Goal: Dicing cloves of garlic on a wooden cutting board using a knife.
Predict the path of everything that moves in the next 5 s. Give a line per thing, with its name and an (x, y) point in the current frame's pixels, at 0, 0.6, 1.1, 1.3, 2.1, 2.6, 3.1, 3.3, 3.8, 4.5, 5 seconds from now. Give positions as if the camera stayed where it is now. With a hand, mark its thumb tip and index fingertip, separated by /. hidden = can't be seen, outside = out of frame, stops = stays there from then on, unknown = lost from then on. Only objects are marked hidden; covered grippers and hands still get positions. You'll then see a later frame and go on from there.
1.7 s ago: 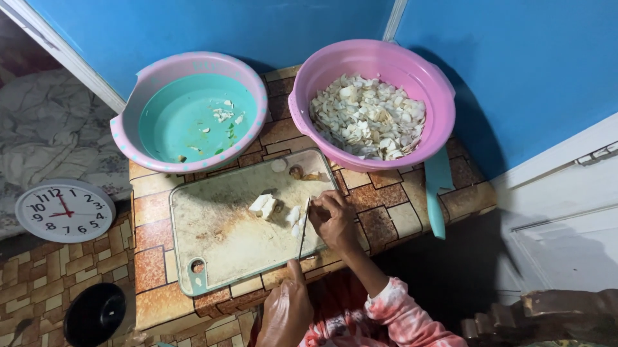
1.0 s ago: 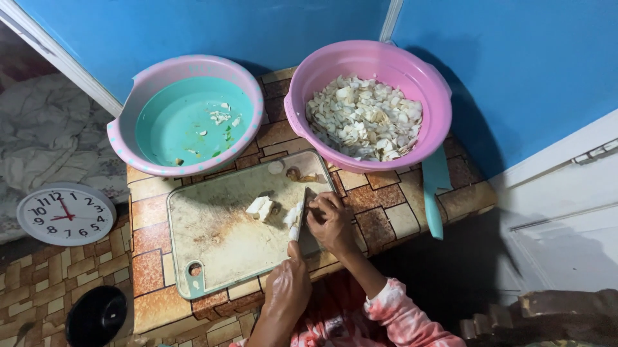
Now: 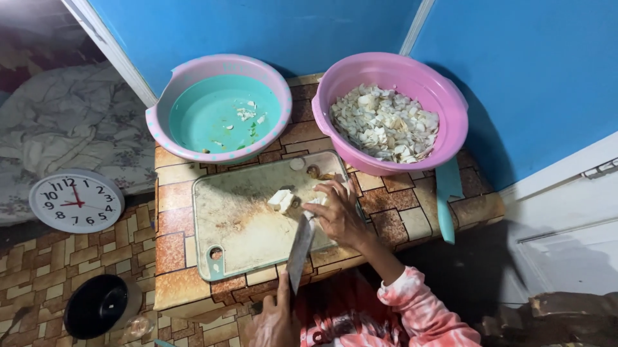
kitchen knife with steel blade: (298, 253) (304, 240) (308, 229) (315, 231) (323, 233) (321, 223) (322, 230) (323, 232) (321, 222) (322, 235) (323, 232)
left hand: (295, 311)/(281, 269) (296, 292)/(300, 263) (299, 278)/(303, 270) (306, 287)/(309, 275) (322, 289)/(314, 257) (316, 268)/(313, 244) (308, 282)/(316, 270) (312, 284)/(312, 259) (317, 268)/(315, 256) (315, 288)/(309, 261) (314, 279)/(313, 270)
right hand: (320, 216)/(304, 206) (333, 217)/(334, 193) (327, 209)/(333, 209) (332, 212)/(331, 209) (338, 214)/(336, 212) (331, 213)/(333, 213) (329, 213)/(334, 215) (332, 215)/(335, 213) (330, 212)/(332, 212) (333, 216)/(335, 213) (333, 216)/(336, 215)

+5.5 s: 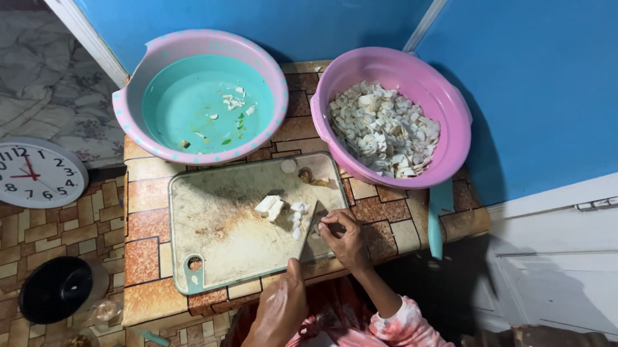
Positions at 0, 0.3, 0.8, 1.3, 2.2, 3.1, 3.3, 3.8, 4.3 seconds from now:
kitchen knife with steel blade: (304, 235) (309, 250) (310, 239) (298, 239) (302, 250) (309, 237) stops
left hand: (285, 290)/(298, 283) (296, 310)/(292, 276) (294, 291)/(300, 282) (280, 301)/(291, 289) (285, 315)/(292, 300) (291, 292)/(302, 282) (287, 290)/(294, 292) (294, 307)/(298, 288) (283, 298)/(297, 287)

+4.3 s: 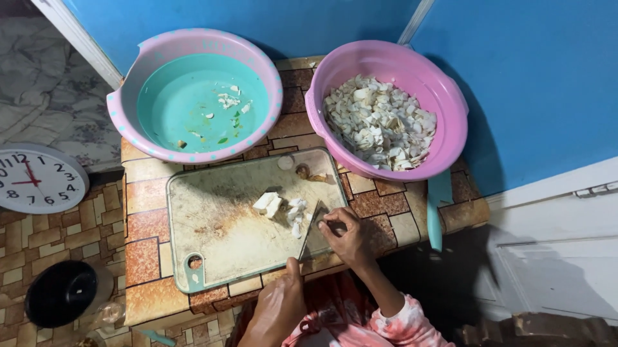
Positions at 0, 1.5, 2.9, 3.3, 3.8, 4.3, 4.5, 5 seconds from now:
left hand: (285, 294)/(299, 282) (291, 309)/(289, 275) (291, 295)/(302, 293) (284, 299)/(294, 285) (294, 309)/(292, 280) (293, 304)/(292, 276) (289, 291)/(301, 283) (292, 307)/(297, 288)

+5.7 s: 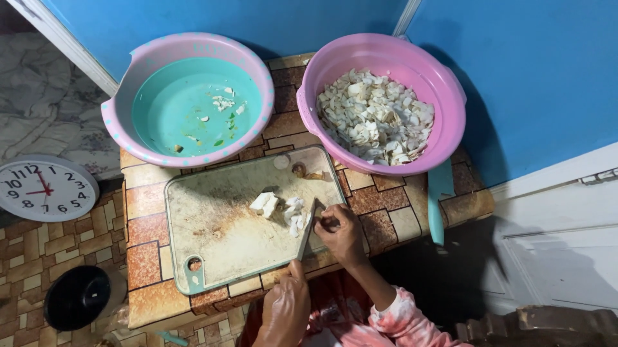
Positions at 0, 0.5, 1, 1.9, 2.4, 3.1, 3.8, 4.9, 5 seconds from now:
kitchen knife with steel blade: (305, 234) (303, 242) (304, 236) (304, 242) (300, 237) (305, 238) (303, 241) (302, 251) (303, 250)
left hand: (291, 290)/(292, 274) (289, 308)/(288, 277) (288, 293)/(298, 282) (292, 306)/(295, 284) (287, 296)/(293, 281) (295, 299)/(296, 284) (292, 306)/(295, 291) (290, 315)/(288, 284) (292, 314)/(288, 281)

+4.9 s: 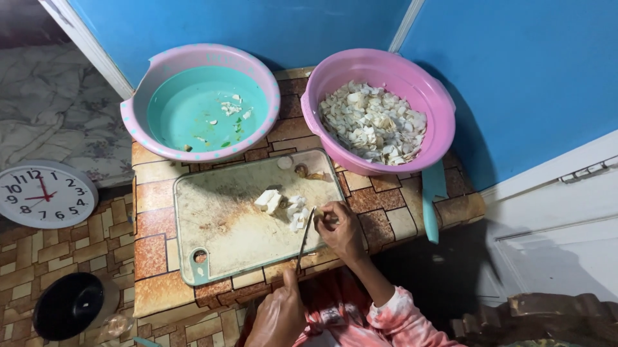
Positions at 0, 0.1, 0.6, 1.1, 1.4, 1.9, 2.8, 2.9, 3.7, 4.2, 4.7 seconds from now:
left hand: (292, 303)/(290, 274) (293, 303)/(290, 272) (292, 287)/(300, 277) (293, 296)/(294, 274) (290, 297)/(301, 285) (292, 300)/(300, 285) (294, 299)/(297, 279) (290, 302)/(300, 286) (290, 286)/(299, 281) (287, 294)/(289, 276) (296, 288)/(296, 288)

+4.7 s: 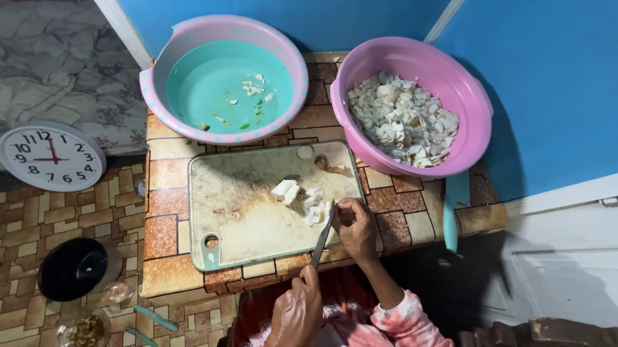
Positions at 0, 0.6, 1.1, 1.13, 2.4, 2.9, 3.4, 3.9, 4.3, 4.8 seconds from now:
kitchen knife with steel blade: (322, 240) (326, 218) (323, 234) (323, 234) (321, 240) (325, 224) (322, 220) (325, 224) (329, 211) (324, 227)
left hand: (307, 282)/(307, 282) (313, 265)/(313, 253) (305, 284)/(311, 275) (303, 285)/(309, 270) (301, 290)/(305, 279) (304, 274)/(313, 270) (301, 274)/(311, 261) (306, 277)/(316, 268) (313, 258)/(317, 252) (304, 287)/(311, 268)

